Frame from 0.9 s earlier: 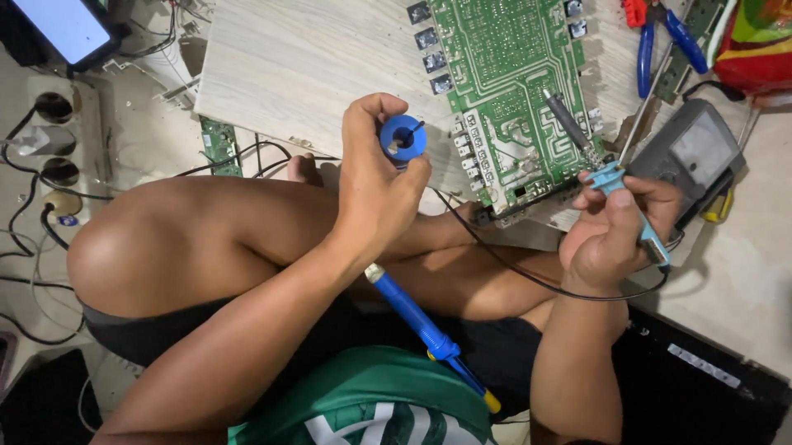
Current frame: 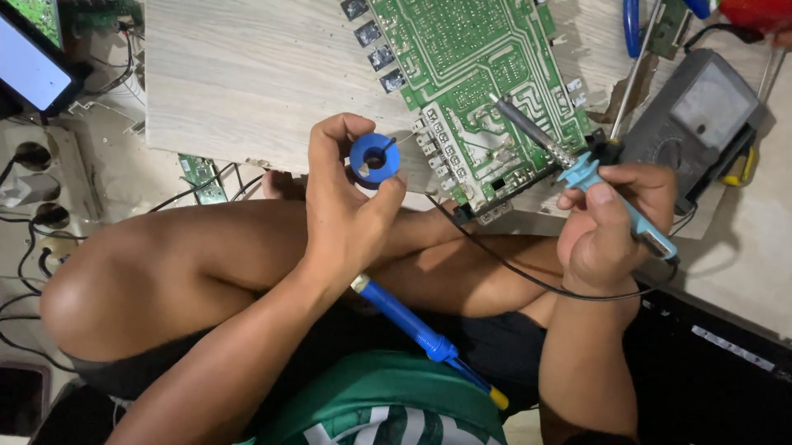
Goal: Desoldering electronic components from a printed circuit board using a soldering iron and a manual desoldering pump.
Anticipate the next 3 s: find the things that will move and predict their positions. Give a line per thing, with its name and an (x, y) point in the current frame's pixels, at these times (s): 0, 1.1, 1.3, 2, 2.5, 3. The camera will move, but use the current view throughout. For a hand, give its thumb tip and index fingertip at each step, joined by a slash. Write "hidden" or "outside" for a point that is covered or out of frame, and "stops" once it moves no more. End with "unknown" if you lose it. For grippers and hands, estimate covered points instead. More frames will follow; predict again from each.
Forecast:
blue solder wire spool: (374, 159) (400, 153) stops
soldering iron with light blue handle: (582, 174) (553, 183) stops
left hand: (392, 179)/(366, 130) (423, 168)/(389, 125) (426, 168)/(389, 125) (426, 167)/(391, 125) stops
right hand: (600, 189)/(607, 179) (570, 197)/(580, 189) stops

